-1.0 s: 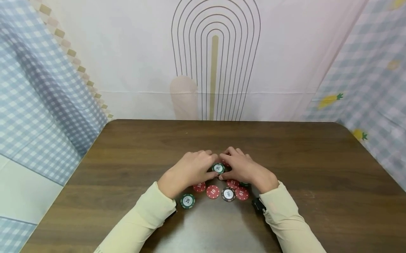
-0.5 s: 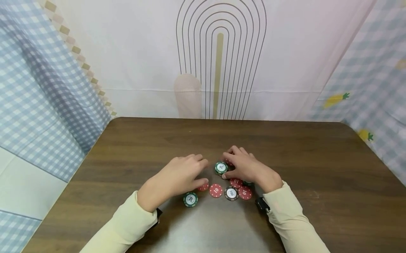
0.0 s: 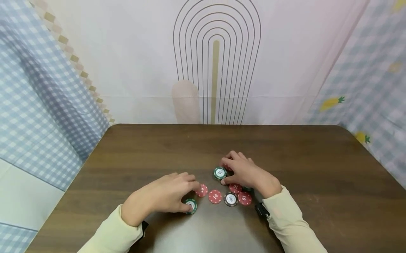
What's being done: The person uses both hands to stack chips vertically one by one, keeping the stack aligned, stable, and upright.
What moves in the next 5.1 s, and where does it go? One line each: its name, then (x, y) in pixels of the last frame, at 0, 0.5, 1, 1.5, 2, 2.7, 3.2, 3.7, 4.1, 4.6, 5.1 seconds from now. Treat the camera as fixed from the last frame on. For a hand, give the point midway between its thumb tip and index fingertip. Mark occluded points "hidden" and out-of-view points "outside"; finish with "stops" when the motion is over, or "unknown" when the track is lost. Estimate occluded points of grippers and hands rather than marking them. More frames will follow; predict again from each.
green poker chip: (190, 206) (189, 206) (190, 206) (191, 208) (193, 208) (195, 192) (203, 179) (211, 171) (216, 170) (218, 170) (222, 172)
left hand: (196, 201) (194, 208) (193, 208) (192, 210) (193, 211) (196, 195) (206, 183) (215, 173) (218, 171) (220, 170) (223, 173)

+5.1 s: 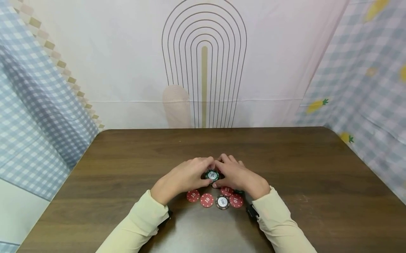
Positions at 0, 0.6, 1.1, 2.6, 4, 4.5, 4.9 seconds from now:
left hand: (214, 175) (213, 178) (211, 177) (204, 171) (194, 195) stops

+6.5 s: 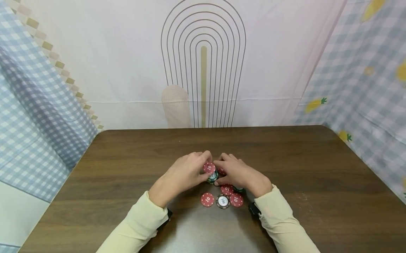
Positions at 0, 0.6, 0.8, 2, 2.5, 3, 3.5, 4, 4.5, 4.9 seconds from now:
left hand: (211, 169) (212, 174) (212, 175) (212, 170) (213, 185) (211, 198) (208, 202) (208, 202) (206, 200) (205, 200)

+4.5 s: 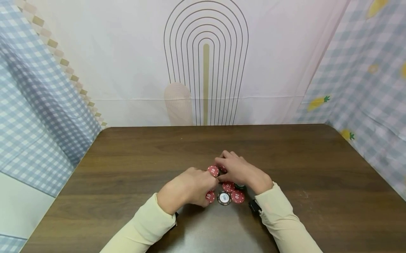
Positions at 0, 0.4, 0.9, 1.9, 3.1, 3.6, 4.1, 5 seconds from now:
red poker chip: (209, 197) (209, 196) (209, 180) (212, 169) stops
left hand: (208, 197) (207, 197) (210, 180) (211, 171) (213, 173) (216, 170) (218, 159) (216, 175)

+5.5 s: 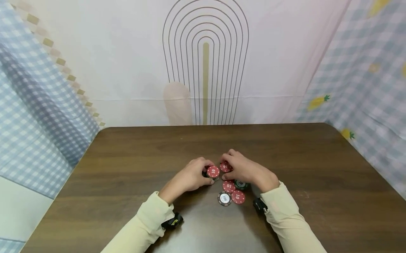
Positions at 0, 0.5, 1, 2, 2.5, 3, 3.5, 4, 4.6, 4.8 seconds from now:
red poker chip: (225, 167) (225, 168) (226, 168) (226, 167) (221, 166) (216, 168) (213, 170) stops
right hand: (222, 170) (224, 168) (227, 170) (226, 168) (221, 167) (216, 170) (215, 171) (214, 172) (218, 167) (222, 169)

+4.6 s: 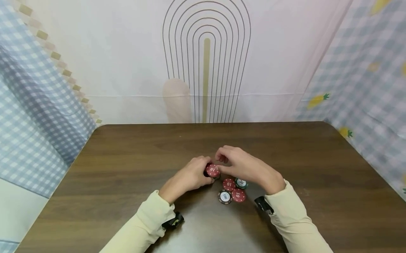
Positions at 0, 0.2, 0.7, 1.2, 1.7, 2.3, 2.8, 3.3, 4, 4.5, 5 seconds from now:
green poker chip: (241, 183) (241, 183) (241, 183) (241, 182) (241, 181) (243, 176) (244, 171) (244, 171) (247, 176) (246, 176) (243, 172)
right hand: (219, 166) (222, 168) (234, 181) (238, 183) (238, 183) (243, 183) (245, 174) (245, 172) (248, 176) (249, 178) (245, 175)

